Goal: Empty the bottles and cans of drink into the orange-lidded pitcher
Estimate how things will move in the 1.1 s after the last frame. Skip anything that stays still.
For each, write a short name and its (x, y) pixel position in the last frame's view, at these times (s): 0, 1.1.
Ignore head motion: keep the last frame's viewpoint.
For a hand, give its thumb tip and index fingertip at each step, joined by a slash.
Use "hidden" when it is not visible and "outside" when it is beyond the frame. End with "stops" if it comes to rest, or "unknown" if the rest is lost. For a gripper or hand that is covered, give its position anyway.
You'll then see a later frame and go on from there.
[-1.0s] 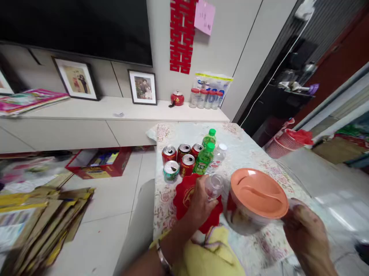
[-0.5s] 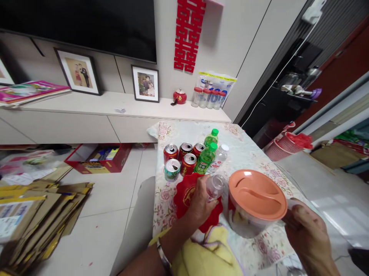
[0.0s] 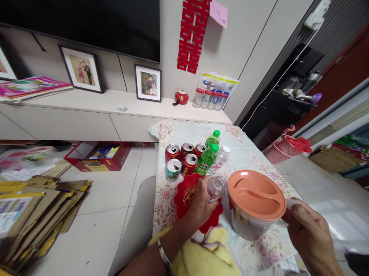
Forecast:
right hand: (292, 202)/(283, 203) (289, 197)/(289, 207)

